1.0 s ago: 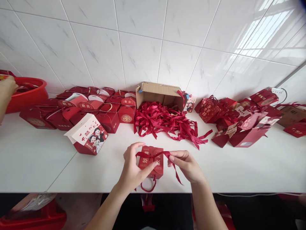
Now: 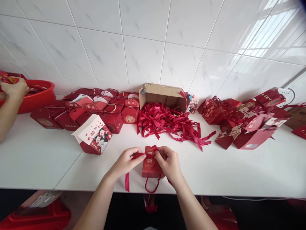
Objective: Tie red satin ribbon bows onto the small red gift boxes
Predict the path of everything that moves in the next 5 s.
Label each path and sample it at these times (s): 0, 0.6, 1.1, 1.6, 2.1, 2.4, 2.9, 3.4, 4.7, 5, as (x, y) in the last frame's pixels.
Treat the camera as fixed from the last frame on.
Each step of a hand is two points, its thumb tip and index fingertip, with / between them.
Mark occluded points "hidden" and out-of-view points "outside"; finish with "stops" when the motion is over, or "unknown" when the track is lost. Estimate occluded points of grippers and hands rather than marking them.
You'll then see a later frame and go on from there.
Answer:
red satin ribbon: (152, 151) (156, 152) (154, 151) (154, 152) (154, 153) (153, 159) (152, 160) (150, 165) (153, 161) (155, 162)
left hand: (146, 154)/(141, 161) (152, 146)/(151, 146) (150, 155)/(149, 156) (151, 152)/(151, 154) (150, 156)/(152, 158) (149, 157)/(152, 158) (148, 157)/(150, 160) (146, 152)/(146, 154) unknown
right hand: (155, 151)/(154, 154) (155, 153)/(156, 163) (154, 154)/(154, 152) (153, 157)/(151, 162) (156, 155)/(151, 159) (162, 164)/(159, 157) (157, 156)/(150, 155) (160, 162)/(148, 166) (161, 159)/(155, 161) (164, 156)/(168, 154)

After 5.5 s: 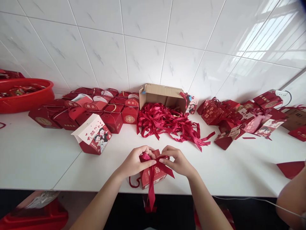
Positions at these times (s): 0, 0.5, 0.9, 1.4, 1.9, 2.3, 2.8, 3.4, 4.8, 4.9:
small red gift box with cord handle: (153, 170) (154, 170) (155, 170) (154, 168) (203, 149) (217, 142) stops
red satin ribbon: (156, 161) (155, 160) (154, 160) (155, 163) (205, 143) (224, 136) stops
cream and red gift box with cartoon couple: (93, 135) (93, 135) (93, 135) (93, 135) (93, 135) (93, 135) (142, 164) (151, 174) (153, 163) (153, 164)
left hand: (156, 161)/(147, 160) (156, 160)/(151, 159) (156, 161)/(148, 160) (141, 150)/(144, 148) (124, 153)/(116, 147) (100, 142)/(62, 139) (137, 164)/(136, 158) (144, 170)/(143, 163) (147, 157)/(149, 159) (147, 157)/(149, 159)
right hand: (160, 160)/(157, 158) (160, 156)/(159, 159) (163, 153)/(162, 158) (180, 183)/(168, 146) (195, 159)/(219, 152) (201, 161)/(215, 158) (179, 164)/(183, 153) (159, 174)/(163, 162) unknown

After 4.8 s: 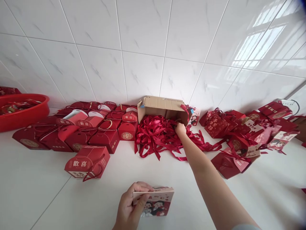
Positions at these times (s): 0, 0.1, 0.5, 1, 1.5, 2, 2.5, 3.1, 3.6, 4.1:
cream and red gift box with cartoon couple: (154, 201) (154, 202) (156, 193) (157, 209) (157, 209) (157, 209) (156, 200) (156, 203) (156, 206) (157, 214)
short red ribbon handle: hidden (178, 122) (182, 138) outside outside outside outside (152, 210) (141, 217) outside
left hand: (146, 194)/(148, 196) (147, 194)/(149, 196) (148, 187)/(147, 177) (155, 210)/(162, 215) outside outside (152, 197)/(139, 169) (153, 189)/(153, 189) (153, 201)/(154, 193) outside/(120, 226)

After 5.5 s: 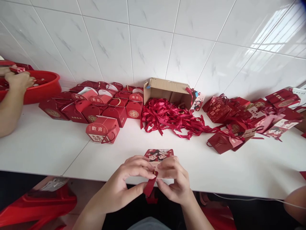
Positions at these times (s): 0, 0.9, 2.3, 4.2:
cream and red gift box with cartoon couple: (158, 162) (157, 160) (163, 164) (256, 140)
short red ribbon handle: (150, 186) (150, 182) (160, 171) hidden
left hand: (149, 183)/(156, 181) (150, 173)/(158, 177) (158, 169)/(162, 171) (149, 164)/(151, 157)
right hand: (160, 178)/(161, 179) (158, 174)/(160, 177) (157, 170)/(159, 168) (164, 117)/(167, 115)

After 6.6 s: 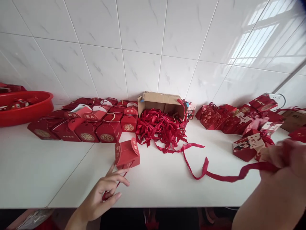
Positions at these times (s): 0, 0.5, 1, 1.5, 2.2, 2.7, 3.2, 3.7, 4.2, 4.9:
small red gift box with rounded flaps and cord handle: (127, 154) (139, 160) (140, 161) (143, 164) (147, 169) (147, 170) (146, 171) stops
long red satin ribbon: hidden (177, 167) (171, 163) (184, 165) (165, 167) (160, 167) (146, 156) (158, 167) (150, 171) (146, 165)
left hand: (118, 190)/(103, 201) (108, 183)/(109, 180) (134, 158)/(137, 152) (140, 159)/(144, 155) (146, 166)/(150, 160) (144, 164)/(148, 166) (136, 159)/(139, 158) (130, 166)/(129, 164) (128, 166)/(126, 165) (130, 159)/(129, 167)

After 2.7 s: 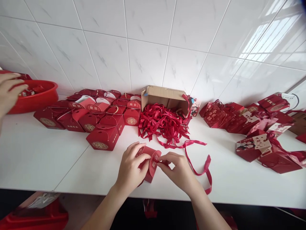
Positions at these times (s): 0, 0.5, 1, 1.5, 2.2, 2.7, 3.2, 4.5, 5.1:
long red satin ribbon: (163, 161) (149, 150) (162, 162) (152, 165) (148, 159) (146, 157) (154, 157) (148, 157) (148, 159)
left hand: (146, 157)/(150, 159) (139, 152)/(142, 152) (132, 159)/(131, 156) (130, 158)/(128, 157) (133, 152)/(131, 160) (115, 170)/(115, 175) (127, 162)/(127, 162) unknown
right hand: (160, 164)/(155, 162) (152, 154)/(150, 150) (178, 144)/(175, 152) (144, 151)/(143, 157) (144, 149)/(142, 150) (169, 174)/(160, 176) (180, 158)/(176, 158) (184, 160)/(181, 159) (193, 141)/(191, 135)

